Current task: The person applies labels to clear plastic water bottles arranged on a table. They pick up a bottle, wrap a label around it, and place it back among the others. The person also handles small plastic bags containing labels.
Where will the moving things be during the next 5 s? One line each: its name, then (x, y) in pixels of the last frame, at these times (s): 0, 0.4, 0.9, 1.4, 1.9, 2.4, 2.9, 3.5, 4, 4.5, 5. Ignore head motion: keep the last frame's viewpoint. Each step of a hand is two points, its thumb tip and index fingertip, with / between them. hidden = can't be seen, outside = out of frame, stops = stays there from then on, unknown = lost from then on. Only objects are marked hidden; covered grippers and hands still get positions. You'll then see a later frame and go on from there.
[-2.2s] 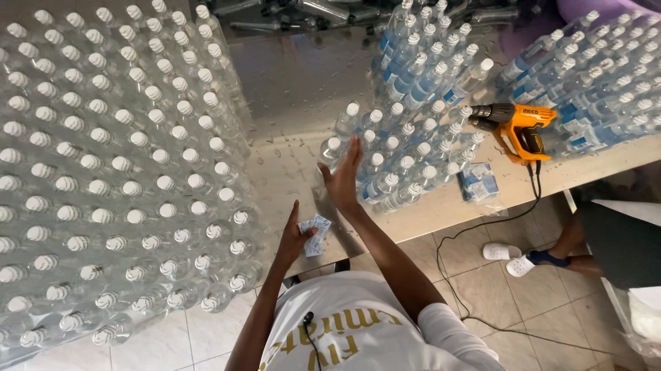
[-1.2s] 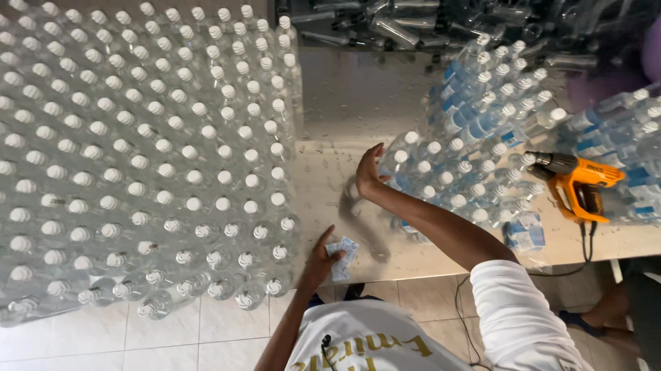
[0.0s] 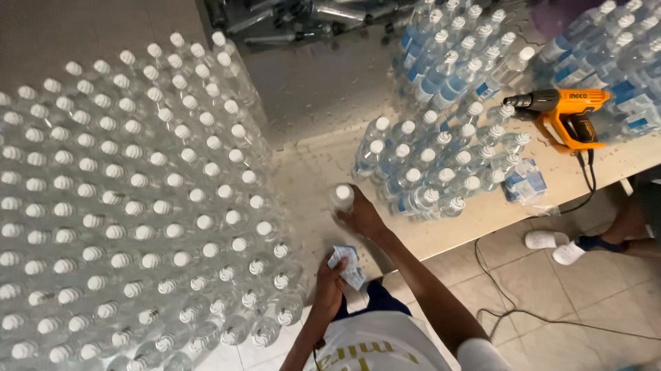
clear water bottle with white cap: (344, 200) (374, 222) stops
blue and white label sleeve: (345, 259) (365, 253) (402, 261) (419, 229) (384, 216) (376, 221) (376, 220) (372, 226) stops
blue and white label sleeve: (352, 275) (371, 275) (392, 280) (349, 272) (344, 255) (355, 247) stops
left hand: (348, 264)/(344, 255) (367, 256)/(361, 258) (385, 270)/(381, 267) (340, 266)/(338, 251) (339, 248)/(342, 232) (359, 239)/(362, 227) (366, 240)/(361, 237) stops
right hand: (331, 217)/(343, 189) (387, 240)/(396, 217) (414, 257)/(415, 261) (425, 241)/(422, 236) (383, 216)/(385, 216) (376, 238)/(377, 236) (379, 247)/(386, 198) (370, 246)/(379, 205) (370, 247)/(379, 205) (365, 249)/(369, 218) (367, 249)/(370, 220)

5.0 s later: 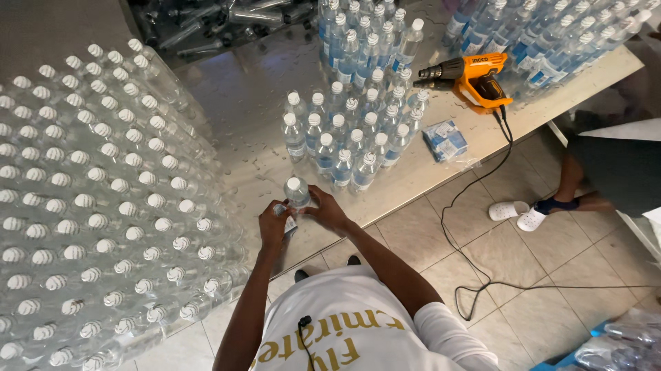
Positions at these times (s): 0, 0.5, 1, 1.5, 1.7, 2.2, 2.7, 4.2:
clear water bottle with white cap: (299, 195) (300, 192) (296, 159) (299, 157) (300, 152) (314, 94) stops
blue and white label sleeve: (301, 202) (305, 196) (300, 163) hidden hidden hidden hidden hidden
blue and white label sleeve: (286, 218) (285, 228) (301, 212) (294, 181) (296, 174) (290, 148) (291, 127) (303, 111)
left hand: (299, 209)/(292, 209) (292, 221)/(285, 217) (298, 206)/(300, 200) (286, 169)/(293, 166) (284, 161)/(290, 159) (279, 130)/(281, 129) (281, 111)/(279, 111) (299, 95)/(299, 94)
right hand: (295, 218)/(296, 191) (292, 213)/(303, 171) (289, 171)/(302, 137) (303, 181)/(308, 156) (298, 175)/(307, 156) (293, 179)/(305, 155) (357, 198)/(350, 189) (404, 66)/(384, 73)

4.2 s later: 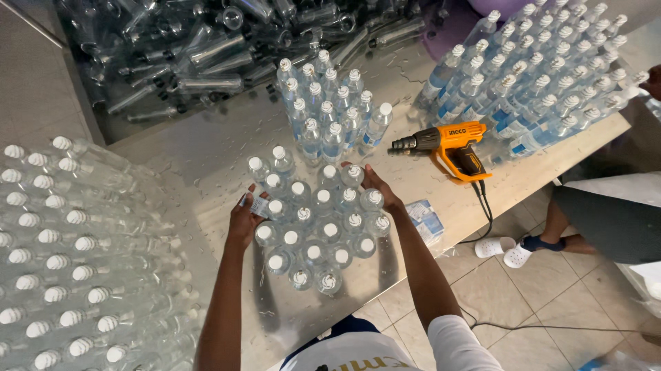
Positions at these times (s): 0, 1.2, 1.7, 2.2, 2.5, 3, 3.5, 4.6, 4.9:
clear water bottle with white cap: hidden (24, 191) (35, 192) (160, 247) (223, 296) (230, 314) (230, 314) (232, 308) (235, 304)
blue and white label sleeve: (257, 206) (236, 301) (231, 347) (230, 333) (223, 340) (225, 334) (218, 310) (233, 301) (236, 297)
left hand: (251, 192)/(254, 183) (228, 304)/(223, 291) (227, 341)/(239, 332) (222, 344)/(230, 336) (221, 352)/(212, 336) (242, 337)/(226, 326) (221, 324)/(208, 313) (235, 322)/(222, 298) (237, 317)/(224, 297)
right hand: (366, 164)/(346, 164) (185, 221)/(177, 201) (46, 201)/(45, 169) (161, 258)/(169, 219) (225, 311)/(230, 277) (239, 349)/(237, 330) (234, 311)/(231, 302) (250, 313)/(242, 287) (246, 316)/(249, 283)

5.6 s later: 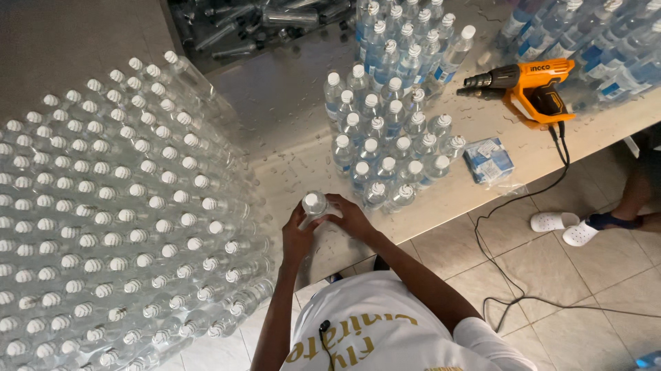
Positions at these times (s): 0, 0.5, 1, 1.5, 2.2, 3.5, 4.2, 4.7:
clear water bottle with white cap: (315, 207) (318, 206) (318, 207) (319, 207) (315, 188) (326, 114) stops
blue and white label sleeve: (316, 211) (322, 210) (323, 212) (324, 211) (319, 194) (327, 121) stops
small plastic bag of labels: (489, 161) (489, 161) (489, 161) (489, 161) (489, 161) (495, 165) (513, 192) (430, 245)
left hand: (325, 224)/(305, 204) (326, 216)/(313, 199) (325, 215)/(314, 200) (333, 216)/(319, 207) (333, 193)/(305, 189) (325, 213)/(316, 203) (495, 202)/(501, 200) (422, 259)/(426, 251)
right hand: (320, 221)/(323, 198) (315, 220)/(321, 192) (316, 226)/(323, 196) (319, 223)/(325, 199) (390, 255)/(381, 248) (514, 184)/(518, 179) (558, 194)/(556, 179) (502, 255)/(498, 241)

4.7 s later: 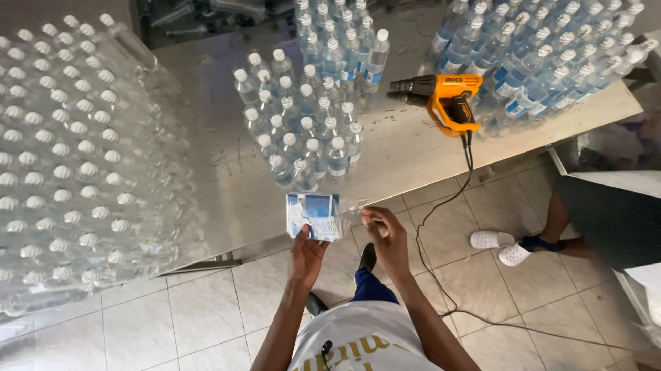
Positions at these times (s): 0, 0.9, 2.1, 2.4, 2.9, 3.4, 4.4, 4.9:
small plastic bag of labels: (315, 216) (256, 232) (223, 181) (236, 188) (227, 216) (201, 220) (230, 199) (225, 188)
left hand: (306, 228)/(311, 221) (250, 241)/(256, 238) (215, 200)/(221, 199) (224, 209)/(219, 180) (226, 206)/(234, 200) (202, 206)/(206, 202) (217, 204)/(219, 203) (191, 201)/(199, 200)
right hand: (366, 225)/(364, 212) (296, 235)/(301, 218) (253, 178)/(244, 164) (235, 190)/(231, 186) (231, 209)/(226, 202) (207, 210)/(200, 203) (220, 205)/(220, 204) (243, 194)/(243, 192)

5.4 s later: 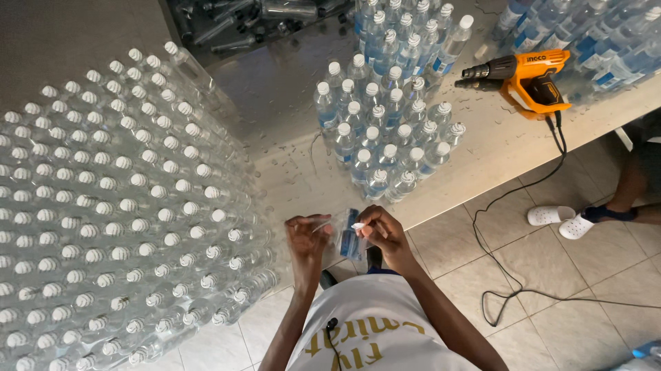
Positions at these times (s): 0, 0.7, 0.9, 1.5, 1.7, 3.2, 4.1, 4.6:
small plastic bag of labels: (348, 234) (349, 230) (342, 223) (336, 227) (340, 232) stops
left hand: (332, 234)/(314, 223) (332, 223)/(336, 223) (328, 221)/(331, 222) (324, 228)/(324, 220) (328, 232)/(331, 225) (333, 241)/(333, 235) (334, 240)/(333, 233) (348, 254)/(319, 224)
right hand: (366, 232)/(364, 229) (356, 220)/(356, 213) (353, 239)/(346, 235) (349, 244)/(340, 244) (348, 248)/(347, 247) (349, 243)/(352, 243) (351, 240)/(351, 244) (348, 234)/(353, 234)

